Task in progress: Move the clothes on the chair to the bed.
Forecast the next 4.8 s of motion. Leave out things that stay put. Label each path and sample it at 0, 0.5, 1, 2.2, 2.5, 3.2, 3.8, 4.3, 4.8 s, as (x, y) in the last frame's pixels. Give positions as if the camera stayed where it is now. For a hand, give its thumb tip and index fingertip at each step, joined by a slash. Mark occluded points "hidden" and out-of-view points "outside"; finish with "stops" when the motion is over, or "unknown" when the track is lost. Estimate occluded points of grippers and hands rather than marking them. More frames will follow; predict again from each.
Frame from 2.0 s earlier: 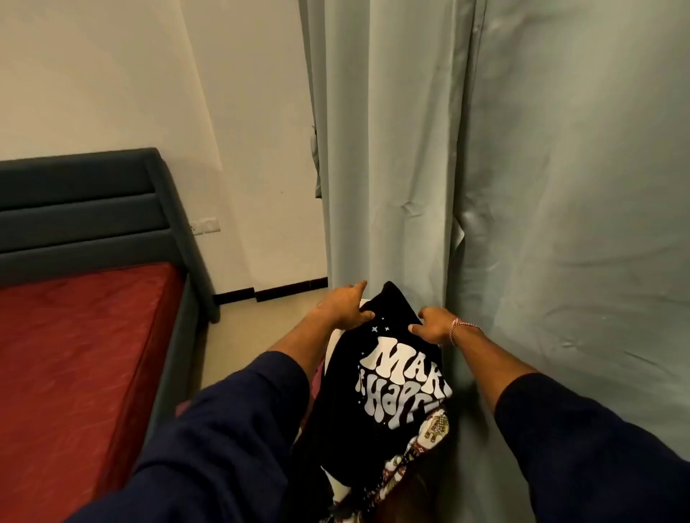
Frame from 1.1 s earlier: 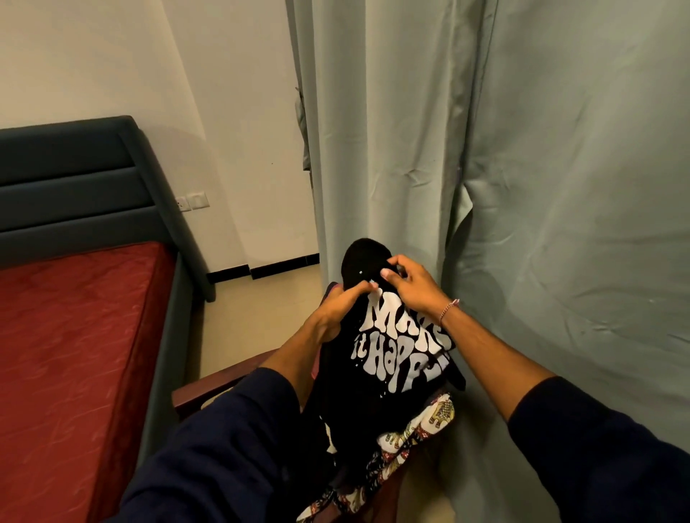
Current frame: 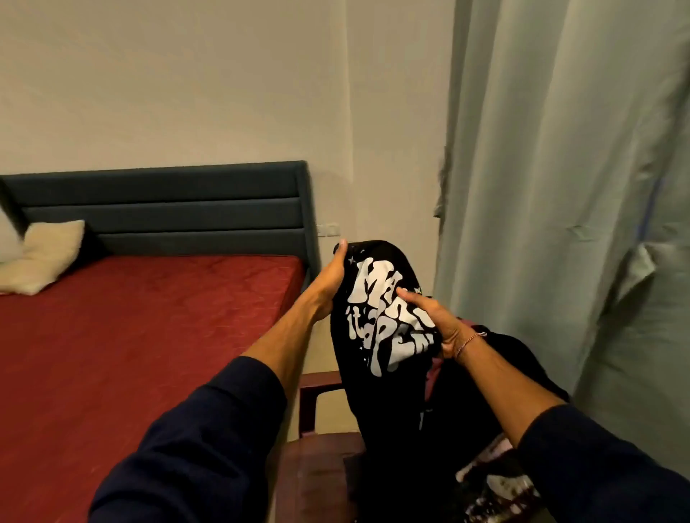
black printed T-shirt with beige garment: (383, 334) (184, 337) (68, 334) (77, 400) stops
left hand: (346, 241)/(372, 265) (116, 279)/(118, 285) outside outside (29, 323)/(20, 295) (217, 330)/(219, 295) (421, 361)/(416, 325) (491, 360)/(462, 334) (500, 366)/(480, 356)
right hand: (395, 292)/(376, 306) (172, 308)/(172, 311) (29, 299)/(34, 302) (39, 306)/(44, 298) (62, 311)/(68, 302) (242, 321)/(249, 303) (471, 373)/(485, 357) (567, 387)/(572, 436) (561, 371)/(554, 399)

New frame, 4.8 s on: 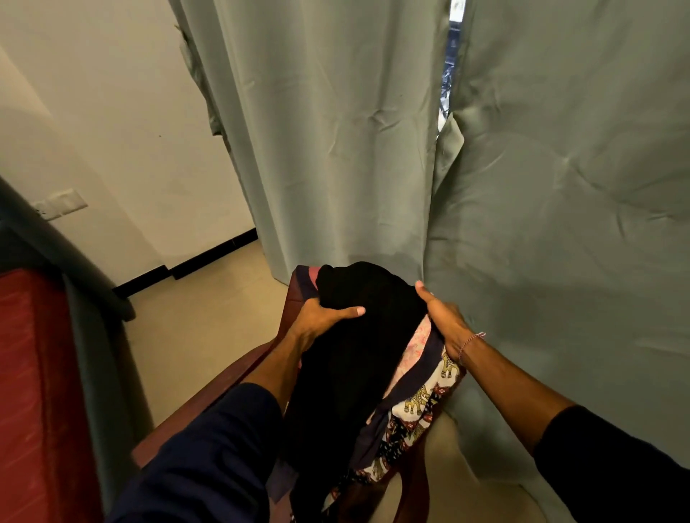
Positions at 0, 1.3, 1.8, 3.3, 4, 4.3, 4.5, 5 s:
bundle of black, pink and patterned clothes: (364, 372) (315, 355) (49, 504) hidden hidden hidden outside outside
left hand: (363, 308)/(337, 299) (240, 230)/(265, 247) outside unknown
right hand: (415, 282)/(412, 303) (298, 200)/(319, 191) outside/(49, 219) unknown

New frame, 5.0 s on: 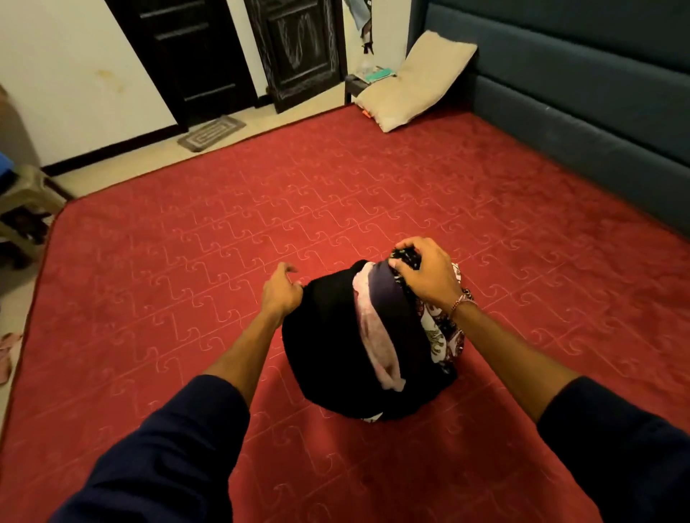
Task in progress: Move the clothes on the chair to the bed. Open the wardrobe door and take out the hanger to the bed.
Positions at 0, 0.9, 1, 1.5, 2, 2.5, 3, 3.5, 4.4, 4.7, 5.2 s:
bundle of black, pink and patterned clothes: (369, 334) (372, 340) (371, 341) (330, 388) (266, 506) (266, 506) hidden hidden hidden hidden hidden
left hand: (296, 284)/(294, 274) (356, 391)/(345, 357) (354, 397)/(345, 358) (276, 427)/(268, 369) outside outside unknown
right hand: (394, 263)/(399, 249) (441, 388)/(426, 370) (435, 384)/(427, 367) (318, 382)/(314, 353) outside outside unknown

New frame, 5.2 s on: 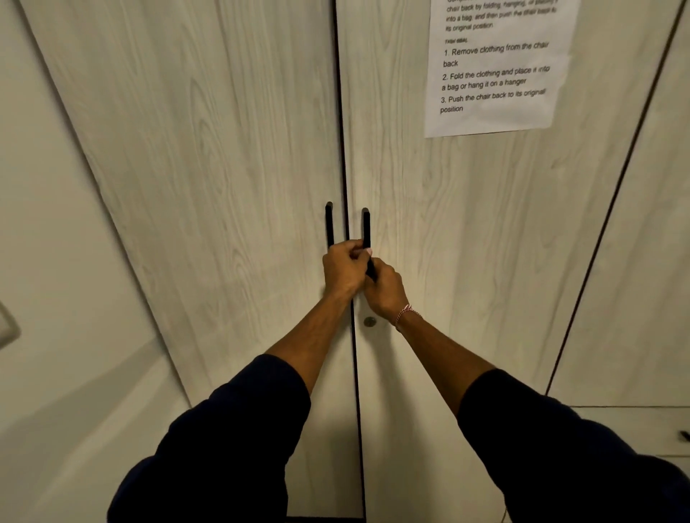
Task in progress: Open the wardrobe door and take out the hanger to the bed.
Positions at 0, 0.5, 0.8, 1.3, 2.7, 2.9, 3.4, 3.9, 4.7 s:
light wood wardrobe door with paper notice: (469, 259) (481, 303) (514, 324) (571, 346) outside outside outside outside hidden
plain light wood wardrobe door: (232, 248) (232, 248) (232, 248) (232, 248) (232, 248) (232, 248) (232, 248) (232, 248) (238, 226)
left hand: (369, 250)/(364, 242) (399, 284)/(390, 275) (470, 324)/(422, 333) outside/(645, 436) outside outside (660, 391)/(635, 348) (387, 325)/(366, 305) (337, 243)/(329, 236)
right hand: (365, 273)/(362, 266) (391, 306)/(383, 301) (457, 365)/(451, 351) (657, 465)/(632, 434) outside outside outside (418, 378)/(418, 340) (346, 280)/(348, 247)

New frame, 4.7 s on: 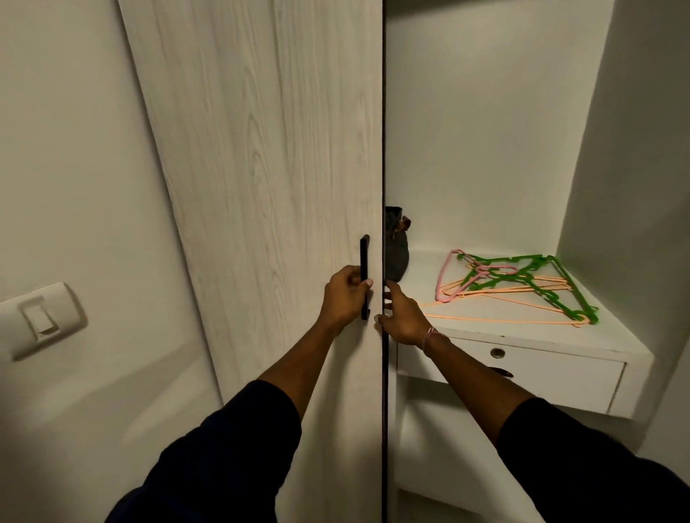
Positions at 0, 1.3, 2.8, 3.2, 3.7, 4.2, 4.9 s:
plain light wood wardrobe door: (286, 248) (191, 298) (131, 293) (124, 291) (119, 294) (111, 280) (111, 280)
left hand: (368, 280)/(362, 270) (118, 402)/(130, 377) outside outside outside outside (264, 413)/(256, 363)
right hand: (376, 320)/(384, 284) (123, 422)/(146, 348) outside outside outside outside/(11, 386) (292, 398)/(297, 363)

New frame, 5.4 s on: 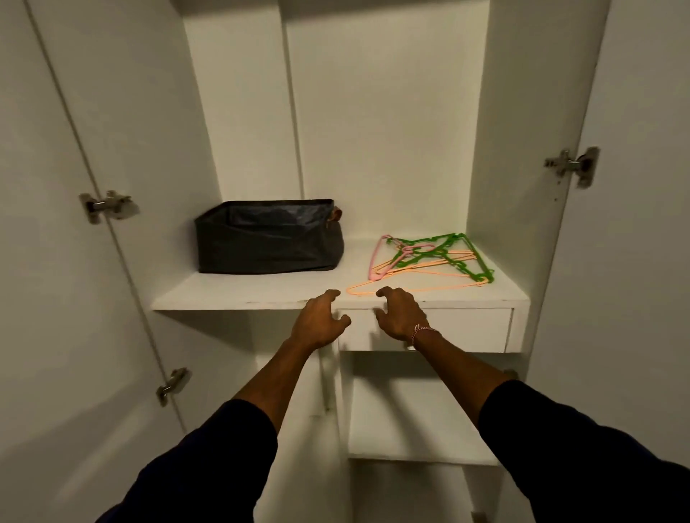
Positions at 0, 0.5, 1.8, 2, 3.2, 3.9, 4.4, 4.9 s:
bunch of green, pink and orange hangers: (429, 260) (429, 260) (414, 255) (415, 254) (412, 259) (412, 275) (409, 277) (414, 301)
left hand: (349, 318)/(337, 292) (399, 290)/(385, 270) (400, 240)/(388, 255) (403, 243)/(398, 250) (399, 268)/(395, 267) (397, 283)/(389, 280) (396, 279)/(396, 274) (399, 309)/(399, 303)
right hand: (375, 311)/(379, 294) (443, 293)/(449, 283) (442, 244)/(449, 257) (443, 239)/(451, 250) (411, 262)/(412, 272) (425, 261)/(421, 278) (428, 261)/(420, 277) (411, 305)/(410, 307)

